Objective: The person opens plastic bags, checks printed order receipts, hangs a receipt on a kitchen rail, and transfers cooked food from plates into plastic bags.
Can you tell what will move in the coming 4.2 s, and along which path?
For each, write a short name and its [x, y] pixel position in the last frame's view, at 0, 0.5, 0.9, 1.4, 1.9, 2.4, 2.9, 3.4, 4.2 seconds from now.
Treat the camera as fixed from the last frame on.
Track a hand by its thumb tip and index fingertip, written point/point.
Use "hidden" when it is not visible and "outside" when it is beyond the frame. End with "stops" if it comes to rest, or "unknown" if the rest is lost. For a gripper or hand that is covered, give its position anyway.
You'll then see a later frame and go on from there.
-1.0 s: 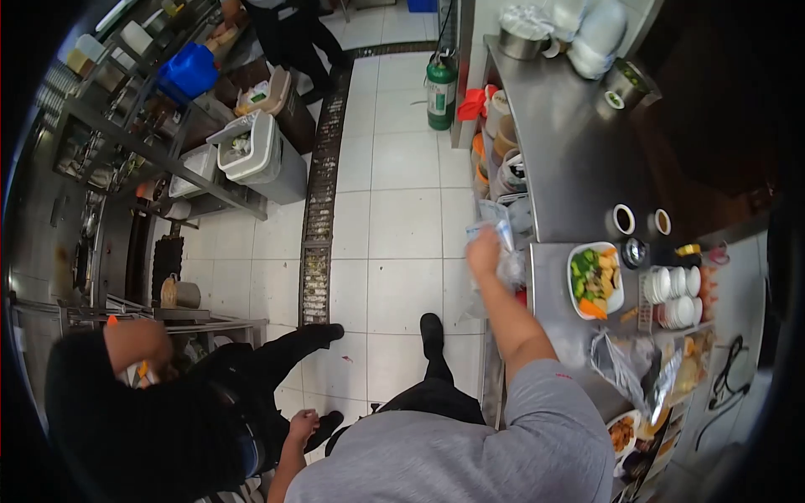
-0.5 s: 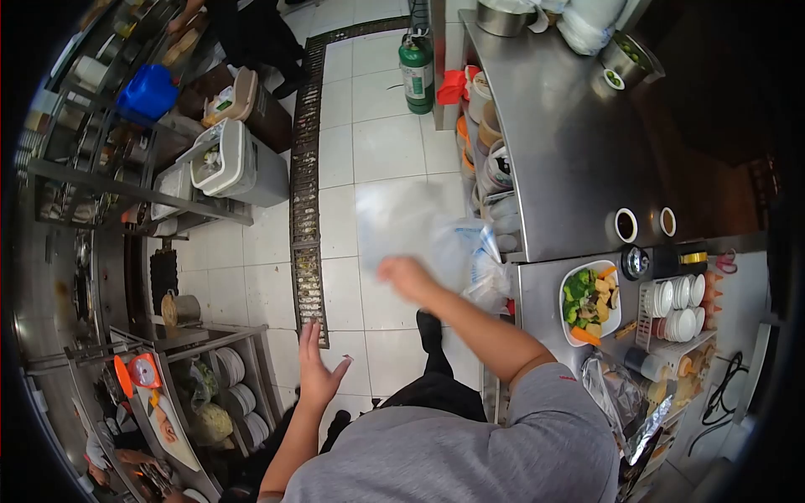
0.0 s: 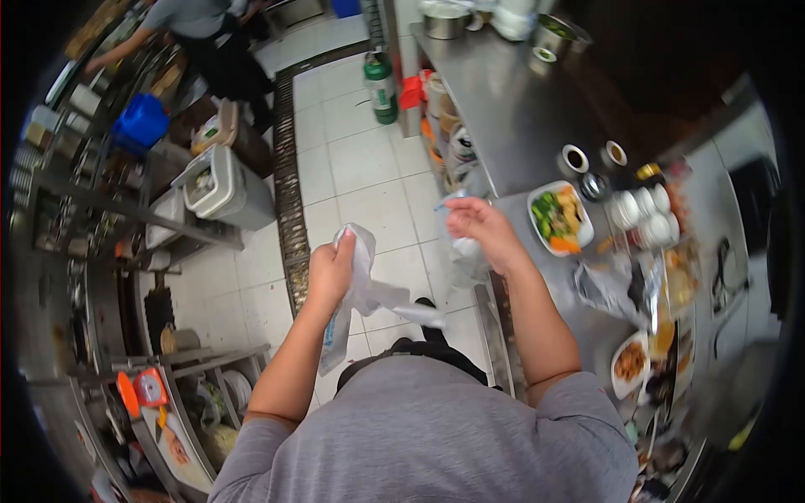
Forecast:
clear plastic bag: [357, 287] [473, 400] outside outside outside outside outside outside outside
left hand: [351, 235]/[355, 263] [493, 381]/[490, 367] outside outside outside outside outside outside outside
right hand: [439, 241]/[437, 213] [495, 425]/[488, 425] outside outside outside outside outside outside outside

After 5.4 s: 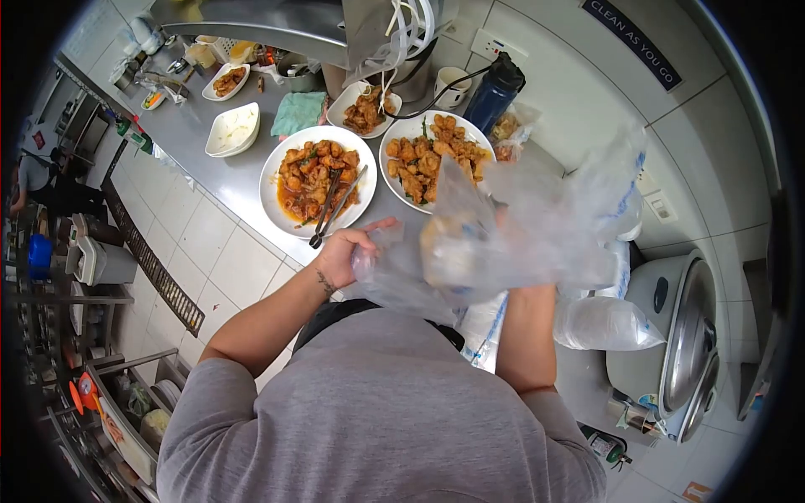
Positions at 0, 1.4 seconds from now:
crumpled clear plastic bag bundle: [535, 226] [456, 232]
left hand: [370, 247]/[395, 223] [346, 273]/[379, 221]
right hand: [559, 227]/[526, 201] [513, 134]/[521, 120]

